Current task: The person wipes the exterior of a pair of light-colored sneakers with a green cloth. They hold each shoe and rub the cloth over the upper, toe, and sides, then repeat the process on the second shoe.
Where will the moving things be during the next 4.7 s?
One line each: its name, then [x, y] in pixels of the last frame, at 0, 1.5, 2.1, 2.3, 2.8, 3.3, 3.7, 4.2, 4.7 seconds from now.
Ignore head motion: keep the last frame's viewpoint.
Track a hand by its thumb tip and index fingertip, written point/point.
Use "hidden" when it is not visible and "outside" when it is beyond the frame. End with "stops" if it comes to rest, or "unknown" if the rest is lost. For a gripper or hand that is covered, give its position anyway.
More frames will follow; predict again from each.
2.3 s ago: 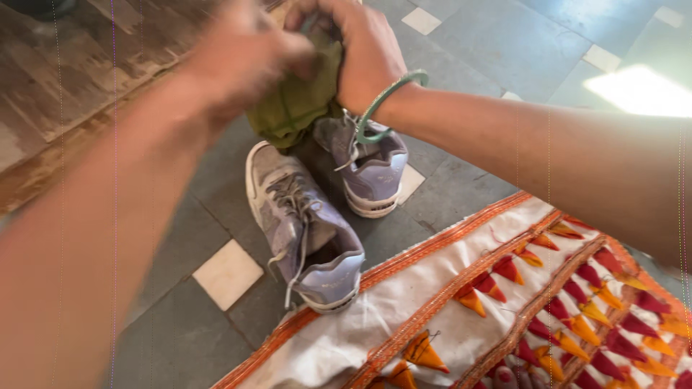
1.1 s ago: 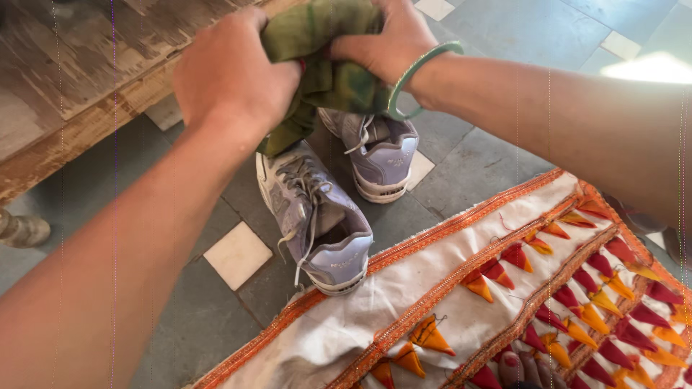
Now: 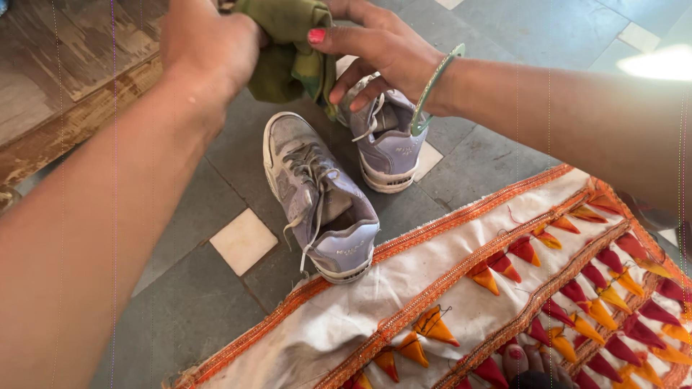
green cloth: [290, 52] [304, 74] [322, 66] [326, 45] [303, 61] [314, 61] [306, 66] [285, 71] [275, 70]
left hand: [258, 29]/[236, 10] [295, 86]/[281, 51] [268, 62]/[279, 28] [284, 29]/[269, 40] [281, 42]/[290, 44] unknown
right hand: [315, 42]/[310, 24] [329, 49]/[326, 35] [327, 72]/[327, 54] [320, 36]/[325, 31] [317, 54]/[307, 46] [319, 49]/[323, 25] [325, 25]/[320, 22] [300, 32]/[303, 32] [291, 78]/[305, 59]

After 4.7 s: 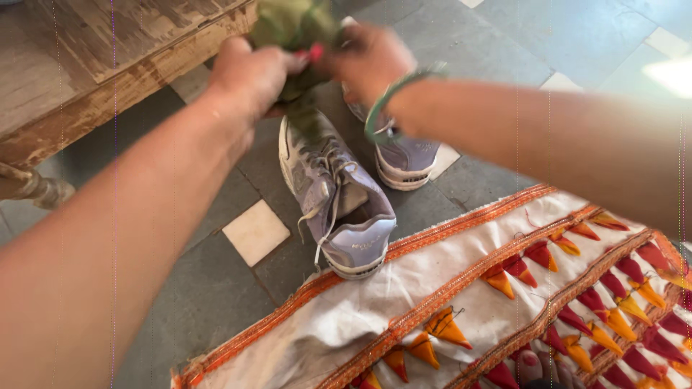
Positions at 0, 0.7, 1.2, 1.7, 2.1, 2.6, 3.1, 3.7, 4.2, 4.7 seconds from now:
green cloth: [294, 54] [289, 115] [298, 101] [311, 124] [309, 141] [297, 118] [287, 99] [270, 91] [288, 135] [293, 121]
lavender and white sneaker: [338, 197] [327, 208] [324, 190] [315, 190] [309, 179] [303, 182] [300, 179] [298, 172] [300, 174] [310, 171]
left hand: [300, 56]/[283, 55] [290, 140]/[266, 95] [274, 119]/[275, 80] [287, 145]/[288, 105] [293, 164]/[288, 120] [287, 141]/[280, 103] [289, 123]/[273, 88] [274, 109]/[256, 80] [281, 161]/[272, 126] [289, 145]/[277, 113]
right hand: [309, 62]/[323, 45] [297, 199]/[329, 115] [291, 197]/[339, 111] [291, 198]/[344, 110] [300, 189]/[344, 109] [301, 187]/[337, 107] [300, 180]/[337, 110] [299, 181]/[337, 112] [303, 180]/[339, 111] [304, 175]/[346, 110]

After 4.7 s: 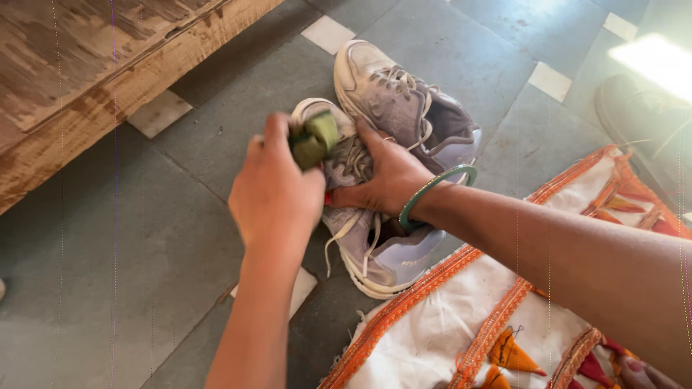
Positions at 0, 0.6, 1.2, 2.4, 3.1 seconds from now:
green cloth: [314, 138] [297, 111] [289, 141] [305, 178] [299, 188]
left hand: [310, 170]/[291, 130] [297, 137]/[268, 104] [286, 166]/[259, 134] [300, 202]/[283, 166] [296, 217]/[278, 179]

